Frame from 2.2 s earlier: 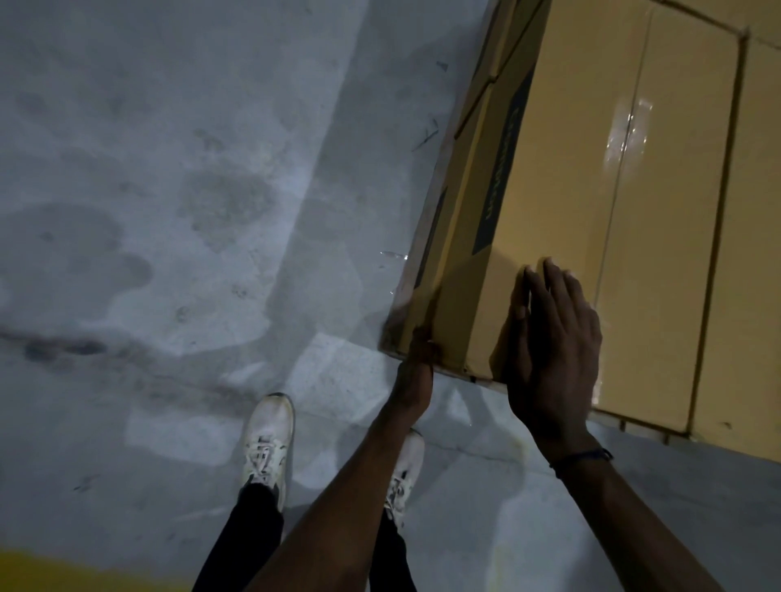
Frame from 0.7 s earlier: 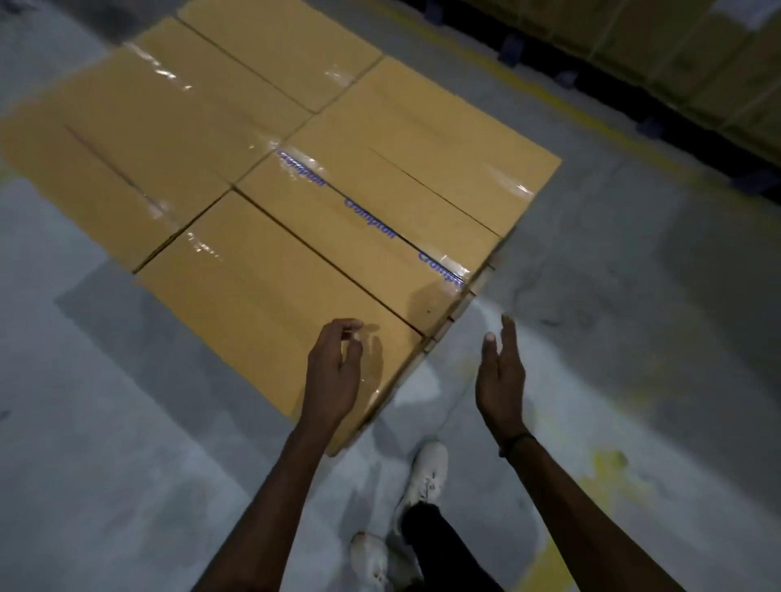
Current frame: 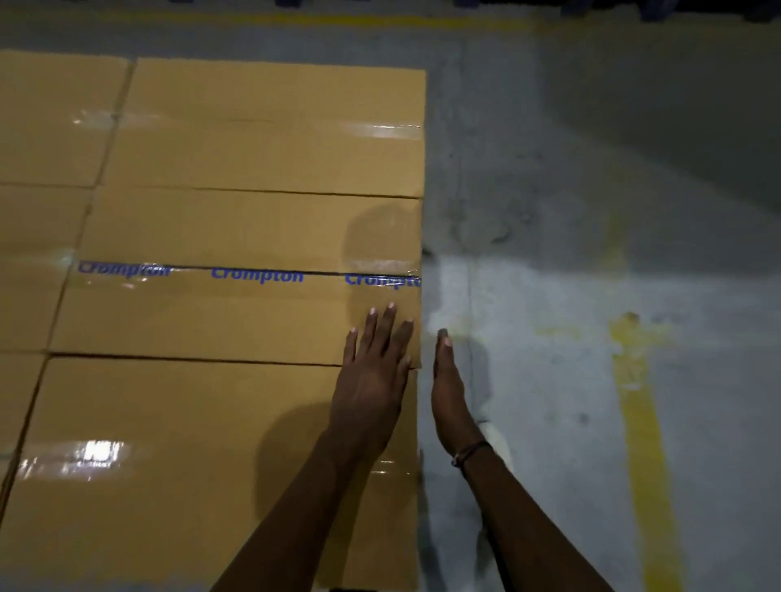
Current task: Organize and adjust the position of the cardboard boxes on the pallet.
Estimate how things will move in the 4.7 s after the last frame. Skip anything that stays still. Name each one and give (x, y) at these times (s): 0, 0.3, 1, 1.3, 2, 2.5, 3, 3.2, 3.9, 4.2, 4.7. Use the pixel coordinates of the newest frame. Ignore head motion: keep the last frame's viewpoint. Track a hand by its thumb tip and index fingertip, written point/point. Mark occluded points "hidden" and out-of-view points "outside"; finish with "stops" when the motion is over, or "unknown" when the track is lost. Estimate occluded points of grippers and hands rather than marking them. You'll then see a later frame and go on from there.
cardboard box with blue Crompton tape: (244, 275) (246, 277) (252, 276) (253, 274) (267, 261) (256, 272) (268, 272) (273, 275) (246, 285) stops
brown cardboard box: (269, 128) (269, 128) (269, 128) (269, 128) (269, 128) (274, 126) (296, 125) (301, 126) (279, 126) stops
left hand: (403, 355)/(404, 318) (395, 362)/(399, 324) (399, 350)/(398, 326) (398, 352)/(398, 324) (400, 285)/(396, 258) (395, 206)/(387, 173) (396, 208)/(387, 179) (396, 209)/(388, 179) (401, 201)/(392, 172) (418, 152)/(394, 124) outside
right hand: (439, 344)/(435, 333) (426, 354)/(421, 341) (452, 341)/(447, 338) (423, 335)/(411, 338) (475, 258)/(468, 259) (412, 200)/(404, 214) (456, 218)/(452, 225) (445, 227)/(442, 235) (465, 194)/(455, 197) (592, 70)/(547, 103) outside

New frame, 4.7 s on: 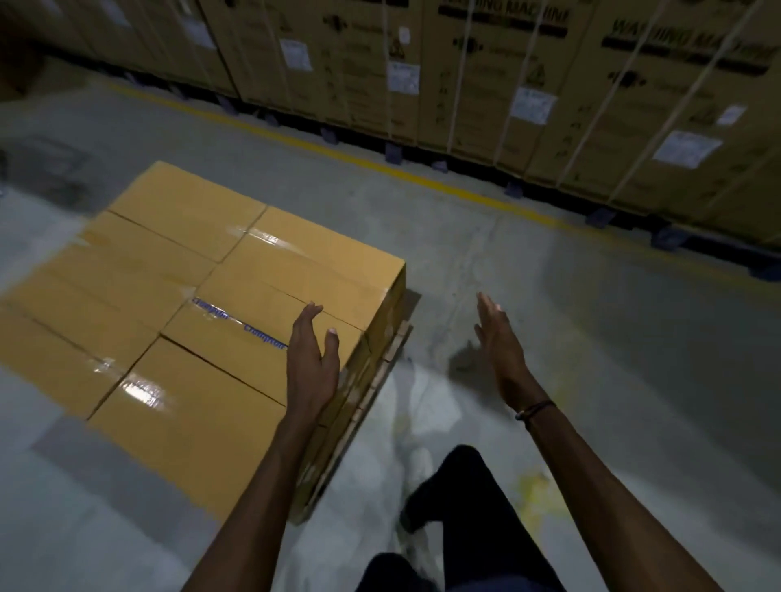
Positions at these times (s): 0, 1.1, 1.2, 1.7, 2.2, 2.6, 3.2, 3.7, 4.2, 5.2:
brown cardboard box: (317, 266) (317, 266) (317, 266) (317, 266) (318, 265) (316, 268) (312, 273) (309, 276) (309, 276) (310, 228)
left hand: (329, 330)/(320, 309) (362, 226)/(347, 220) (358, 227)/(344, 223) (355, 246)/(339, 244) (360, 257)/(340, 256) (359, 260)/(339, 261) (359, 260)/(339, 261) (358, 264)/(337, 263) (358, 265)/(336, 262) (313, 213)/(300, 216)
right hand: (493, 313)/(481, 297) (436, 149)/(423, 158) (425, 153)/(414, 163) (377, 215)/(372, 221) (359, 236)/(357, 250) (357, 245)/(353, 260) (346, 252)/(346, 269) (343, 261)/(346, 278) (346, 264)/(347, 280) (315, 193)/(316, 202)

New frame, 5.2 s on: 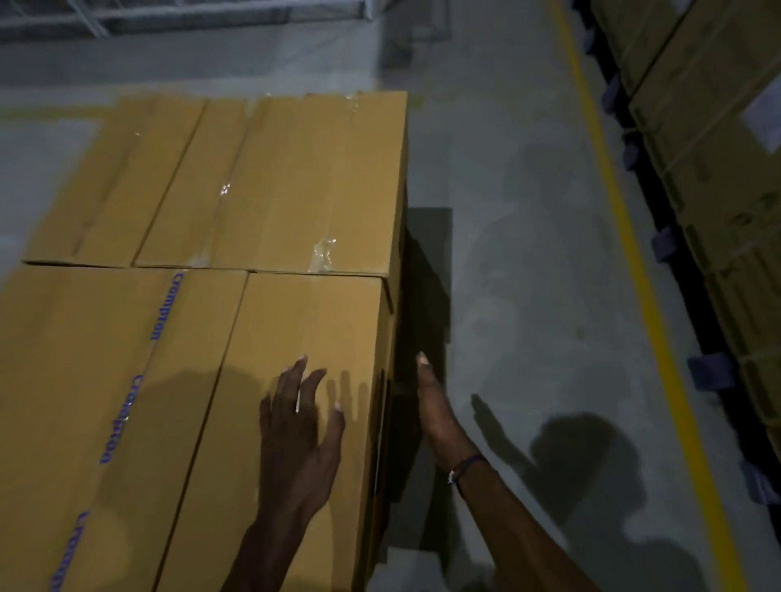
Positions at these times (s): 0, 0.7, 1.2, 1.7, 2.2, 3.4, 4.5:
brown cardboard box: (287, 421) (293, 372) (294, 376) (293, 384) (294, 391) (328, 425) (328, 425)
brown cardboard box: (339, 181) (345, 185) (341, 187) (341, 188) (336, 199) (341, 177) (341, 177)
left hand: (335, 404)/(327, 374) (357, 283)/(351, 255) (362, 283)/(354, 256) (363, 283)/(356, 258) (362, 286)/(354, 257) (269, 307)/(228, 297) (279, 257)/(246, 270)
right hand: (424, 358)/(428, 357) (388, 264)/(383, 277) (391, 278)/(392, 279) (396, 288)/(375, 286) (395, 288)/(372, 294) (282, 278)/(275, 245) (315, 194)/(310, 176)

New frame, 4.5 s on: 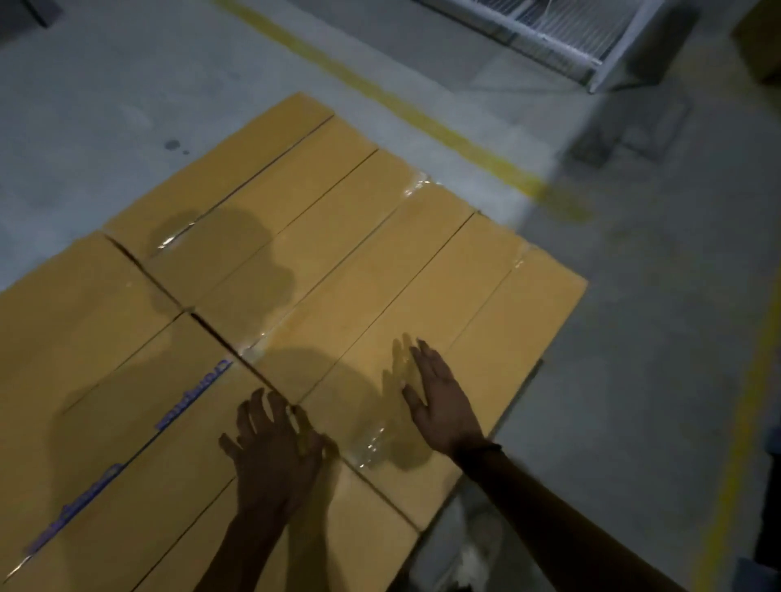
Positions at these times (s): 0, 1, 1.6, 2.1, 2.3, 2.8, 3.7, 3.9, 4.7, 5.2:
brown cardboard box: (451, 348) (451, 348) (468, 318) (478, 289) (478, 276) (485, 252) (478, 124) stops
left hand: (321, 437)/(283, 409) (480, 240)/(453, 225) (475, 241)/(449, 229) (476, 241)/(449, 226) (465, 231)/(437, 214) (458, 224)/(429, 210) (405, 171)/(375, 161) (376, 151)/(346, 145) (371, 164)/(345, 151) (416, 215)/(383, 211)
right hand: (406, 383)/(414, 345) (519, 242)/(507, 242) (497, 223)/(477, 246) (460, 193)/(439, 228) (454, 196)/(438, 229) (444, 217)/(431, 246) (401, 140)/(394, 152) (381, 129)/(372, 146) (367, 136)/(356, 151) (413, 195)/(399, 170)

